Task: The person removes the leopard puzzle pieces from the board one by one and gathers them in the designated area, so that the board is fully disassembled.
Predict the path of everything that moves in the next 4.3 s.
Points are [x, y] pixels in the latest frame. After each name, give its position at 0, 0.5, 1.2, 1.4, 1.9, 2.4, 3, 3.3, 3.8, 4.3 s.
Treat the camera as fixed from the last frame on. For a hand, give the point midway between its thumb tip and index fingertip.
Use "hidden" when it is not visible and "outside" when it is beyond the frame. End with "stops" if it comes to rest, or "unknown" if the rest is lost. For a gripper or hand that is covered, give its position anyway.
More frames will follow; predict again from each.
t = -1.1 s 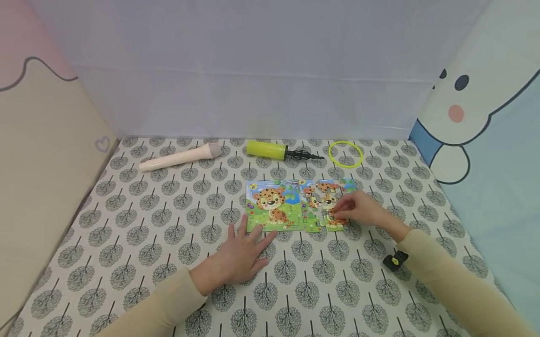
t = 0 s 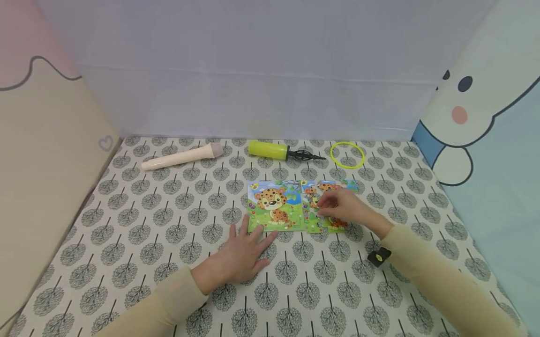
green corner puzzle piece: [294, 222] [294, 222] [295, 223] [295, 223] [295, 221] [297, 219] [315, 214] [335, 214] [355, 218] [359, 224]
right hand: [317, 211] [291, 211] [287, 215] [287, 214] [291, 211] [293, 210] [315, 203] [333, 206] [354, 210] [358, 215]

